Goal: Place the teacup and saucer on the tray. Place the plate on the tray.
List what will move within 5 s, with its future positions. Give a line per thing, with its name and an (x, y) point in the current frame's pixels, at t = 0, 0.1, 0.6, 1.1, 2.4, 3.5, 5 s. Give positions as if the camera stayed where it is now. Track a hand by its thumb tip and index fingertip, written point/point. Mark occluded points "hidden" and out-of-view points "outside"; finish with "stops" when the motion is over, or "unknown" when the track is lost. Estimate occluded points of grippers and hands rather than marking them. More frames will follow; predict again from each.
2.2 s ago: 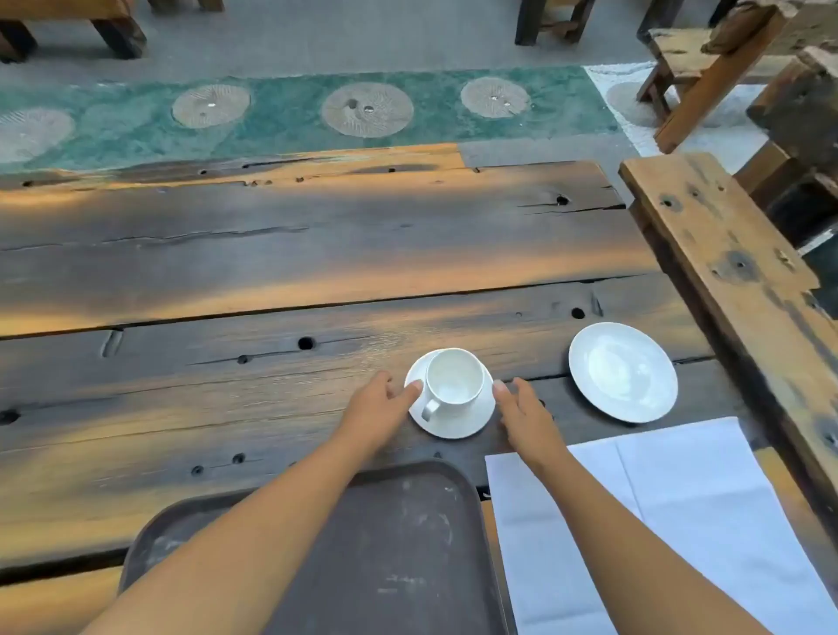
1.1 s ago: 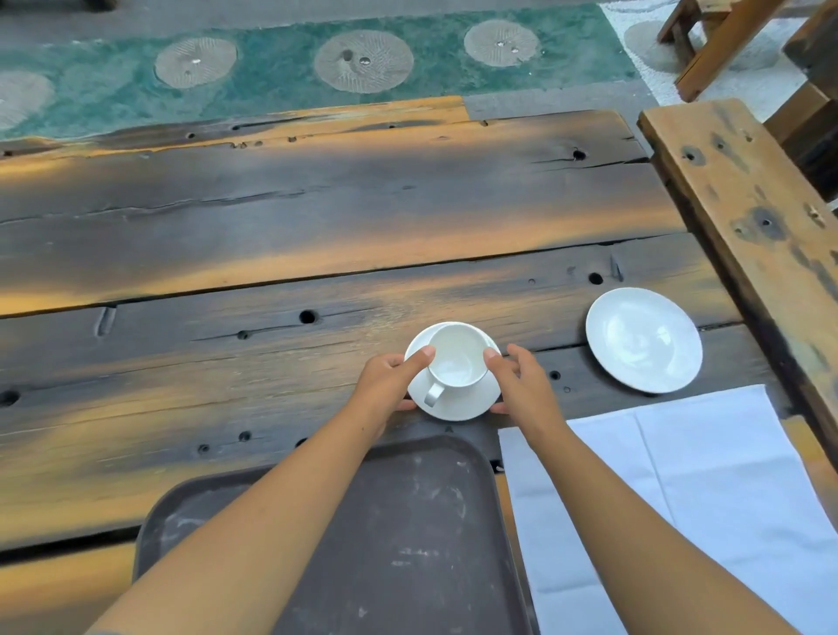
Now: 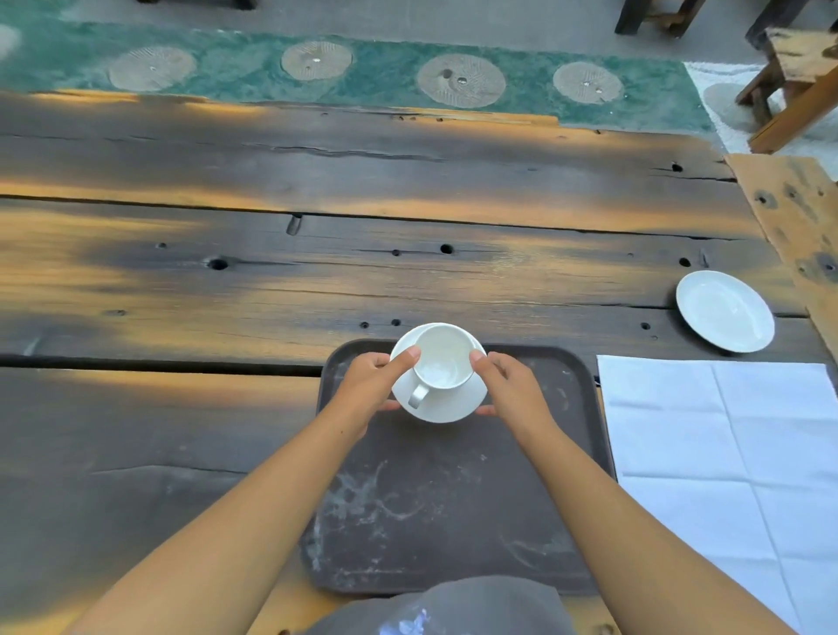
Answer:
white teacup and saucer: (440, 371) (425, 377) (402, 384) stops
left hand: (416, 348)/(412, 367) (401, 355)/(401, 374) (379, 365)/(378, 379) (379, 368)/(377, 376) (372, 365)/(348, 359) (495, 389)/(482, 346) (688, 307)/(685, 305)
right hand: (473, 352)/(467, 369) (457, 358)/(453, 372) (432, 368)/(427, 374) (427, 370)/(421, 372) (426, 374)/(445, 365) (540, 385)/(551, 354) (777, 323)/(780, 313)

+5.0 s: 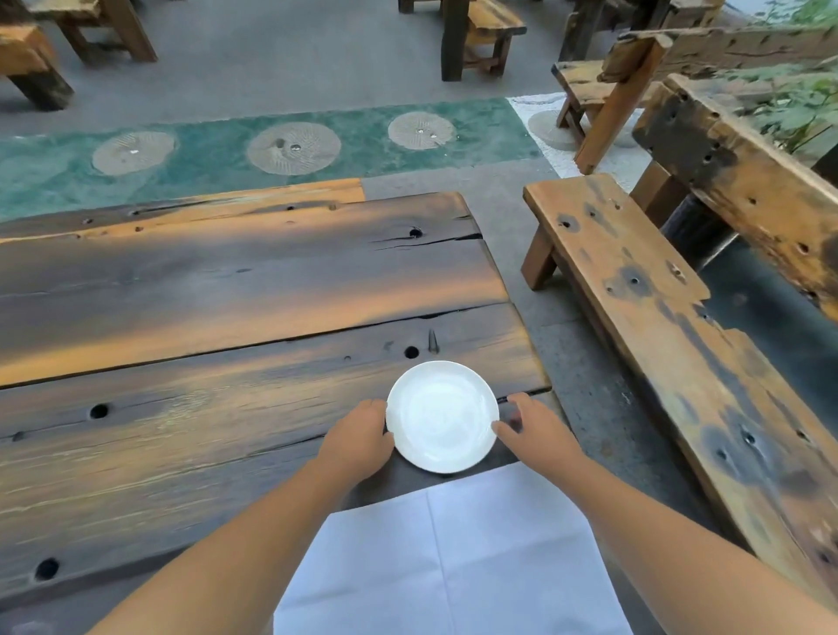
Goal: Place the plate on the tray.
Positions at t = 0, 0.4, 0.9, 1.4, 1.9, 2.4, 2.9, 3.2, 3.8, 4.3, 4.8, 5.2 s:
white plate: (443, 416) (442, 416) (432, 425) (384, 493) outside outside outside outside outside outside stops
left hand: (385, 431)/(392, 422) (392, 419)/(383, 415) (372, 432)/(372, 434) (302, 505)/(303, 510) outside outside outside outside outside outside outside outside
right hand: (493, 422)/(508, 399) (495, 419)/(503, 426) (490, 433)/(497, 434) (462, 496)/(472, 499) (371, 629)/(381, 633) outside outside outside outside outside outside outside

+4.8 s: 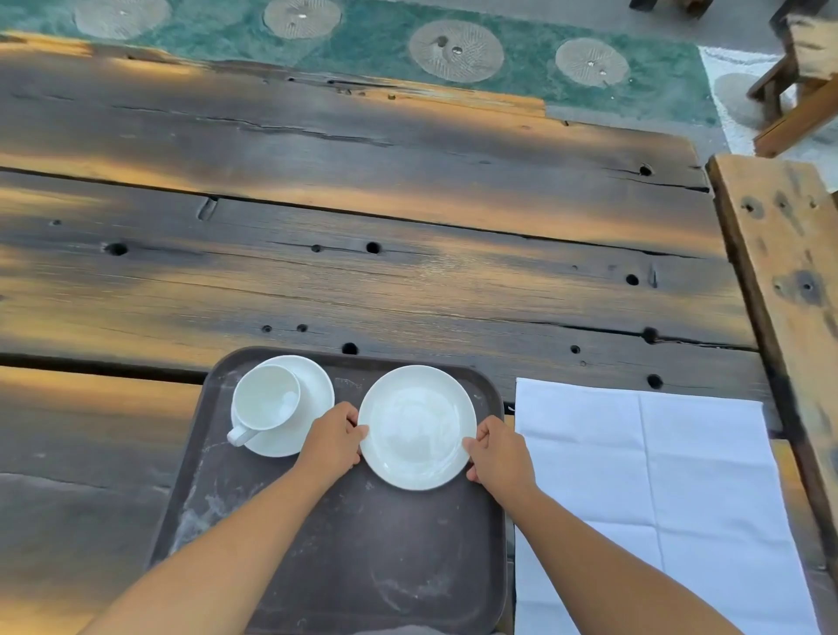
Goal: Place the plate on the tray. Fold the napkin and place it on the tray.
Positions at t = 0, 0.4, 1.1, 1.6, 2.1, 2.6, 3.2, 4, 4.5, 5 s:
white cloth napkin: (655, 520) (655, 520) (655, 520) (655, 520) (655, 520) (655, 520) (655, 520) (652, 522) (638, 546) (618, 545)
left hand: (360, 426)/(357, 431) (359, 424)/(354, 433) (367, 442)/(367, 431) (408, 463)/(407, 439) (611, 506)/(611, 488) (719, 491)/(716, 477) (740, 411)/(760, 421) (741, 400)/(751, 412) (709, 389)/(710, 401) (610, 369)/(626, 381)
right hand: (472, 443)/(481, 447) (471, 440)/(480, 446) (487, 459)/(496, 445) (522, 487)/(525, 474) (721, 618)/(720, 611) outside (802, 630)/(827, 634) outside outside outside

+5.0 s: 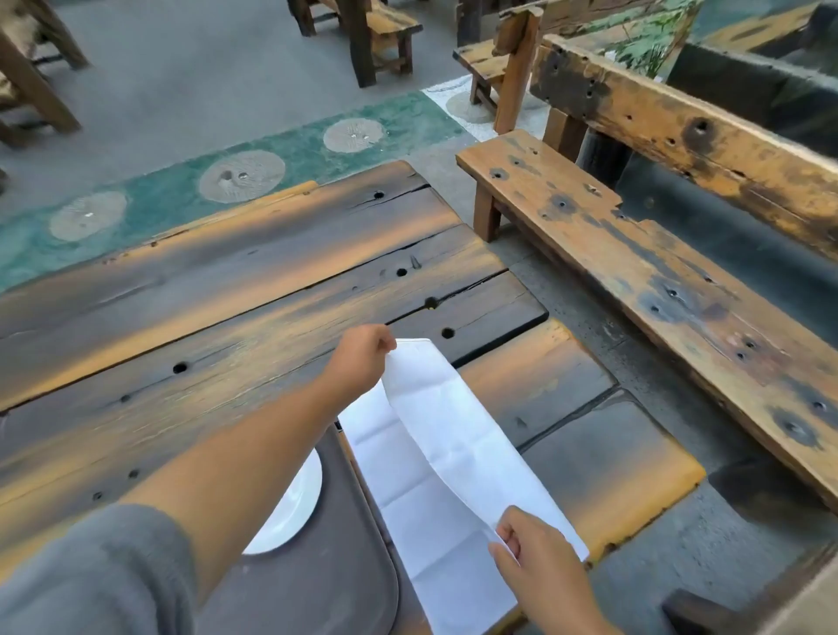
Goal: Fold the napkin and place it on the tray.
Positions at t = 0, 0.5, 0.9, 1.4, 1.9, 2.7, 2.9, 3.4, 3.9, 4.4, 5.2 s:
white cloth napkin: (448, 471) (442, 482) (442, 477) (434, 475) (431, 475) (465, 452) (481, 442) (490, 441) (492, 442) (492, 444) (504, 447)
left hand: (367, 348)/(387, 349) (331, 385)/(355, 379) (328, 410)/(347, 398) (354, 445)/(354, 427) (440, 537)/(399, 487) (485, 533)/(441, 468) (503, 521)/(461, 458) (510, 522)/(467, 456) (487, 553)/(449, 537) (493, 573)/(489, 585) (478, 555)/(495, 550)
right hand: (493, 544)/(505, 549) (439, 566)/(450, 571) (422, 576)/(429, 575) (434, 542)/(438, 535) (475, 538)/(435, 466) (511, 509)/(469, 440) (528, 495)/(488, 430) (536, 495)/(496, 430) (580, 474)/(572, 444) (594, 502)/(608, 502) (607, 462)/(592, 465)

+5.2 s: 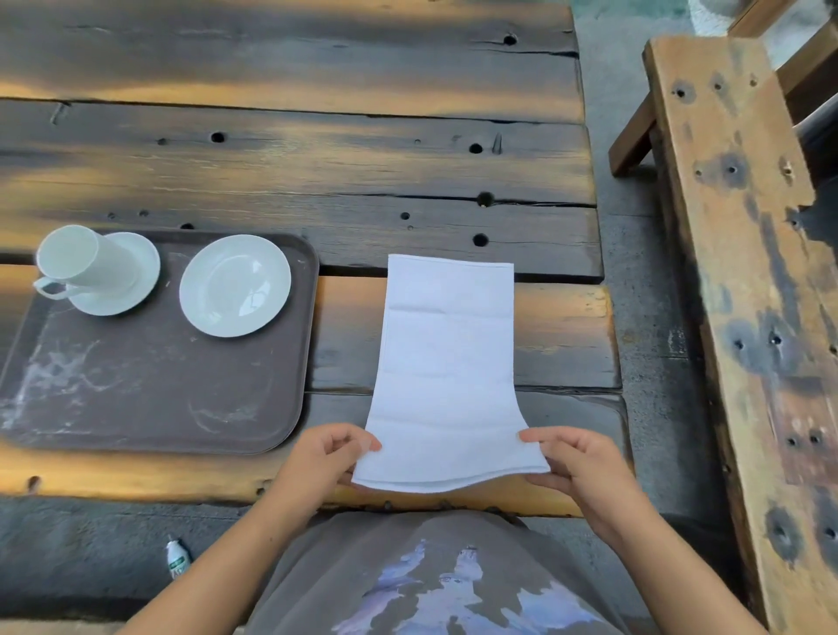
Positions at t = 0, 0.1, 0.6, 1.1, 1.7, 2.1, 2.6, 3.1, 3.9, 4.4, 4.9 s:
white cloth napkin: (449, 373) (447, 375) (442, 359) (444, 334) (444, 337) (444, 334) (442, 341) (434, 354) (435, 354) (436, 356) (435, 340)
left hand: (364, 442)/(379, 448) (352, 445)/(375, 446) (363, 405)/(374, 404) (373, 312)/(375, 315) (386, 303)/(389, 301) (400, 316)/(398, 301) (413, 376)/(415, 306) (405, 393)/(403, 321) (381, 306)/(379, 285) (373, 303)/(381, 298) (382, 288)/(384, 285)
right hand: (538, 446)/(520, 439) (538, 445)/(522, 434) (536, 401)/(533, 406) (518, 318)/(515, 328) (509, 313)/(509, 316) (498, 309)/(506, 305) (469, 378)/(464, 311) (463, 389)/(457, 321) (487, 314)/(493, 285) (493, 304)/(495, 297) (500, 294)/(496, 294)

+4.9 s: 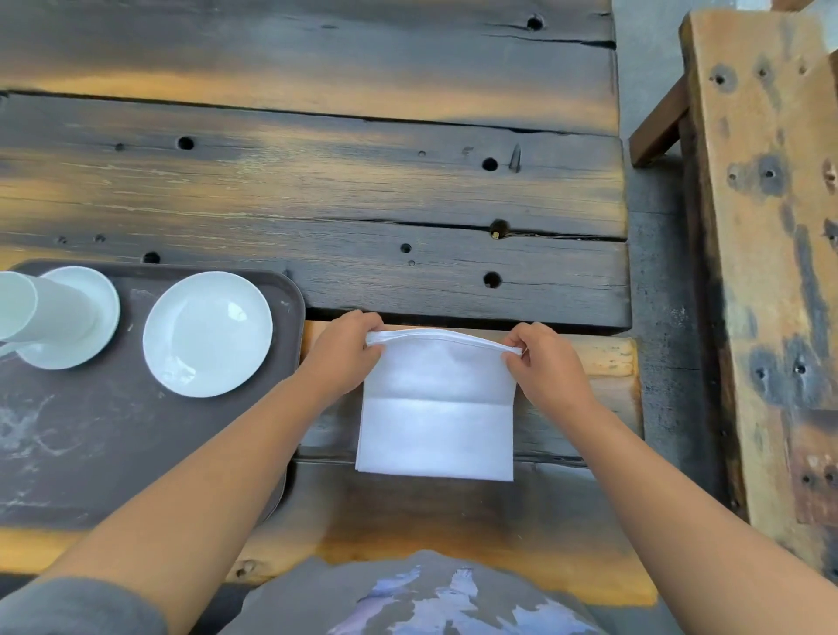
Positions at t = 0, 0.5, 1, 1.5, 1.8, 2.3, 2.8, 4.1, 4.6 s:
white cloth napkin: (437, 405) (435, 441) (434, 438) (435, 441) (435, 438) (434, 440) (434, 441) (379, 422) (136, 428)
left hand: (377, 343)/(380, 340) (358, 422)/(368, 417) (352, 473)/(362, 459) (409, 455)/(417, 415) (412, 456)/(423, 412) (366, 457)/(368, 411) (361, 438)/(350, 426) (286, 416)/(295, 407) (46, 414)/(59, 411)
right hand: (513, 353)/(508, 353) (517, 439)/(512, 432) (507, 487)/(501, 478) (450, 475)/(451, 430) (451, 459)/(442, 414) (501, 464)/(492, 420) (515, 437)/(523, 429) (481, 420)/(482, 430) (236, 432)/(224, 441)

